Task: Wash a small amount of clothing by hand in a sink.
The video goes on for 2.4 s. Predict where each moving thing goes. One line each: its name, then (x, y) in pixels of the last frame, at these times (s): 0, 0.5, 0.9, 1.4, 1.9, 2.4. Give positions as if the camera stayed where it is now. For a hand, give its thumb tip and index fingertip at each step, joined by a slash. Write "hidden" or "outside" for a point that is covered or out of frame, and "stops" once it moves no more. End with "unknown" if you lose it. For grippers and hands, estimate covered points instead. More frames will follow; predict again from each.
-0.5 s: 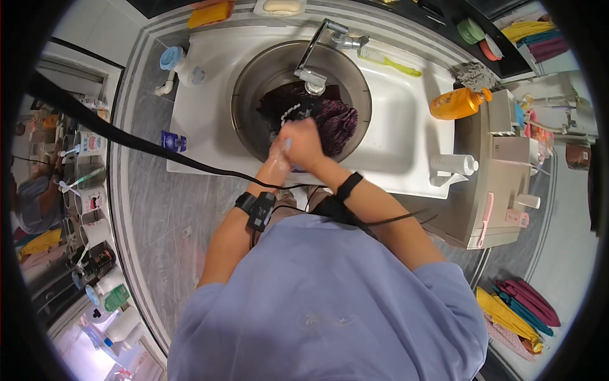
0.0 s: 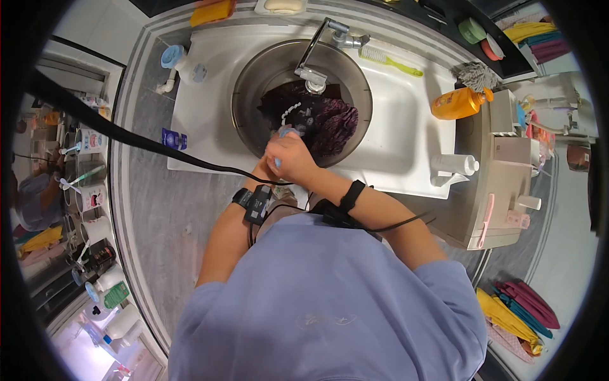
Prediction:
small light blue garment: (281, 150) (285, 148) (296, 152) (290, 155) (301, 150) (295, 154)
left hand: (284, 137)/(293, 135) (289, 129)/(297, 128) (291, 125)/(300, 124) (288, 126)/(297, 127) (297, 124)/(306, 125) (295, 128)/(302, 130)
right hand: (272, 157)/(277, 155) (277, 149)/(282, 149) (292, 122)/(298, 122) (282, 127)/(286, 126) (296, 120)/(302, 118) (287, 127)/(291, 127)

